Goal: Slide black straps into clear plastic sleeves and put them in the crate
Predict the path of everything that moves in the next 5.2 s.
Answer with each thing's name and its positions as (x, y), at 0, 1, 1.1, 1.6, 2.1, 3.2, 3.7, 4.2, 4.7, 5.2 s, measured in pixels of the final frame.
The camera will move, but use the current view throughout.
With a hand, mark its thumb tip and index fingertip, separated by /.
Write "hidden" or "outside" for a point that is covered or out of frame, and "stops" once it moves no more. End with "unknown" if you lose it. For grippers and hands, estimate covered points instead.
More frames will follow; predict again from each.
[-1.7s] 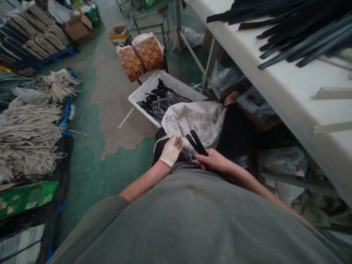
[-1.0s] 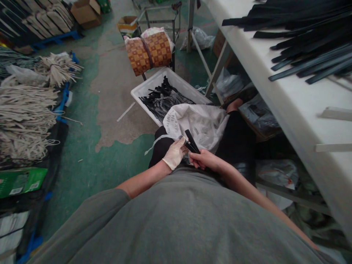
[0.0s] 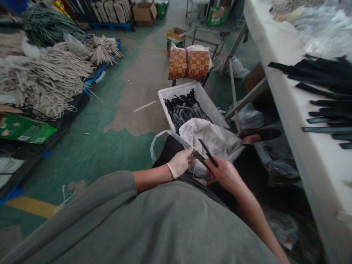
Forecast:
black strap: (199, 156) (202, 154) (203, 156) (209, 160) (213, 163) (233, 175) (208, 168) (222, 109) hidden hidden
clear plastic sleeve: (173, 135) (182, 138) (179, 136) (182, 138) (202, 155) (230, 176) (197, 169) hidden hidden hidden
black strap: (208, 153) (209, 151) (218, 156) (231, 164) (252, 169) (283, 169) (282, 183) (304, 129) (264, 169) (243, 153)
left hand: (194, 147)/(196, 151) (199, 147)/(201, 150) (194, 143)/(197, 145) (193, 142)/(197, 145) (183, 135)/(189, 139) (223, 179)/(230, 166) (202, 162)/(197, 165) unknown
right hand: (204, 159)/(207, 170) (207, 159)/(211, 169) (210, 161)/(214, 172) (223, 169)/(218, 161) (234, 175)/(227, 170) (261, 174)/(250, 172) (263, 181)/(255, 177) (284, 133)/(280, 131) (250, 167)/(241, 166) (225, 155)/(224, 160)

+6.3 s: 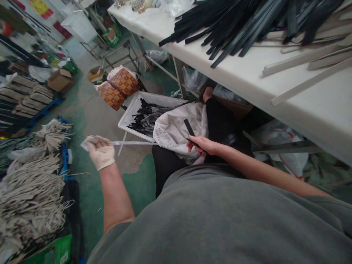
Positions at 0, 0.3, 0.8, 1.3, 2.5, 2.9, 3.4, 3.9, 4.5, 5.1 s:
black strap: (194, 144) (188, 150) (181, 150) (182, 150) (175, 146) (170, 146) (171, 146) (176, 145) (179, 149) (182, 160)
clear plastic sleeve: (135, 143) (146, 147) (158, 151) (158, 151) (150, 154) (150, 152) (146, 154) (149, 151) (161, 150) (171, 159)
black strap: (189, 128) (189, 136) (181, 142) (181, 142) (178, 133) (171, 140) (175, 135) (184, 134) (187, 147) (216, 119)
left hand: (91, 140)/(96, 138) (158, 144)/(160, 146) (171, 142)/(174, 145) (171, 142)/(174, 146) (163, 147)/(165, 150) (163, 146)/(166, 148) (162, 146)/(166, 147) (162, 145)/(166, 148) (172, 146)/(174, 148) (130, 146)/(133, 141)
right hand: (186, 135)/(187, 147) (185, 147)/(190, 153) (182, 147)/(187, 152) (181, 147)/(186, 152) (177, 144)/(173, 138) (175, 145)/(171, 139) (174, 144)/(170, 137) (180, 143)/(177, 138) (185, 148)/(177, 150) (206, 140)/(207, 144)

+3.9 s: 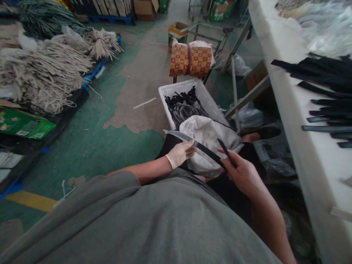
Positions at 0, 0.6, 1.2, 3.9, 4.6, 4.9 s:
black strap: (209, 153) (210, 159) (204, 169) hidden hidden hidden
clear plastic sleeve: (180, 135) (190, 144) (195, 159) hidden hidden hidden
black strap: (227, 153) (223, 166) (290, 178) (256, 172) (238, 151) (231, 154)
clear plastic sleeve: hidden hidden hidden hidden (214, 146) (210, 152)
left hand: (197, 142)/(195, 147) (203, 150)/(203, 153) (166, 115)/(171, 113) (206, 140)/(204, 145) (223, 151)/(233, 144) (222, 165)/(237, 162)
right hand: (217, 157)/(214, 149) (219, 165)/(212, 160) (257, 181)/(247, 183) (254, 170)/(247, 165) (221, 152)/(215, 144) (226, 151)/(215, 164)

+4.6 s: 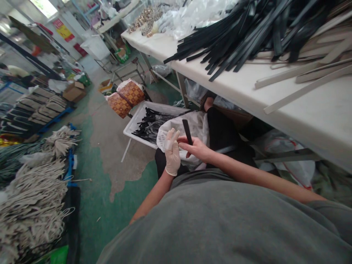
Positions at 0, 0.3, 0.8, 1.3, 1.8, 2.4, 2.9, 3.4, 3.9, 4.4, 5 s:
black strap: (188, 132) (187, 138) (195, 118) (191, 118) (195, 117) (186, 154) (183, 151) (181, 152) (179, 151) (174, 149) (172, 147)
clear plastic sleeve: (169, 145) (173, 151) (183, 140) (192, 142) (186, 135) (147, 158) (160, 156) (159, 156) (155, 157) (153, 157) (146, 159)
left hand: (176, 143)/(180, 132) (185, 152)/(190, 142) (184, 151)/(187, 144) (195, 149)/(199, 146) (177, 140)/(178, 143) (161, 149)/(165, 147) (169, 144)/(175, 145) (168, 145)/(172, 145) (163, 151)/(167, 151) (165, 149)/(170, 150) (163, 148)/(167, 147)
right hand: (178, 144)/(174, 141) (184, 139)/(185, 154) (185, 132)/(186, 134) (187, 126)/(186, 129) (188, 126)/(188, 129) (186, 163)/(193, 173) (183, 160)/(190, 169) (181, 160)/(188, 170) (185, 151)/(180, 149) (177, 146)/(172, 140) (173, 147)/(170, 139)

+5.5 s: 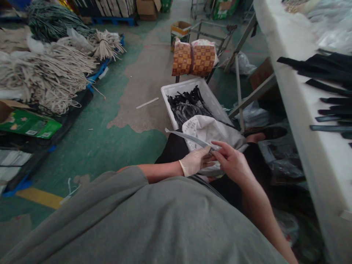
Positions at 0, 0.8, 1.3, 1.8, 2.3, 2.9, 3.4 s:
black strap: (209, 147) (213, 154) (203, 180) (222, 188) (243, 178) (229, 115) hidden
clear plastic sleeve: (190, 137) (193, 144) (194, 169) (208, 183) (220, 181) (221, 113) hidden
left hand: (207, 143)/(212, 147) (203, 144)/(214, 155) (198, 126)/(200, 123) (227, 168)/(230, 168) (235, 183)/(228, 184) (215, 83)/(210, 88) (213, 163)/(210, 160)
right hand: (216, 154)/(214, 144) (226, 155)/(219, 155) (265, 176)/(253, 175) (296, 163)/(272, 156) (301, 168)/(290, 162) (287, 138)/(294, 132) (254, 169)/(247, 166)

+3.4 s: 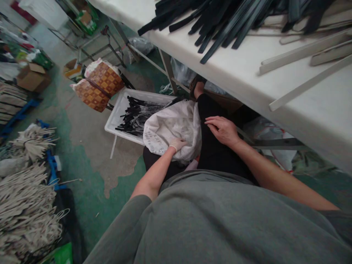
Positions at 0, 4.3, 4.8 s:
bunch of black straps: hidden outside (307, 44)
right hand: (208, 126)/(203, 127) outside unknown

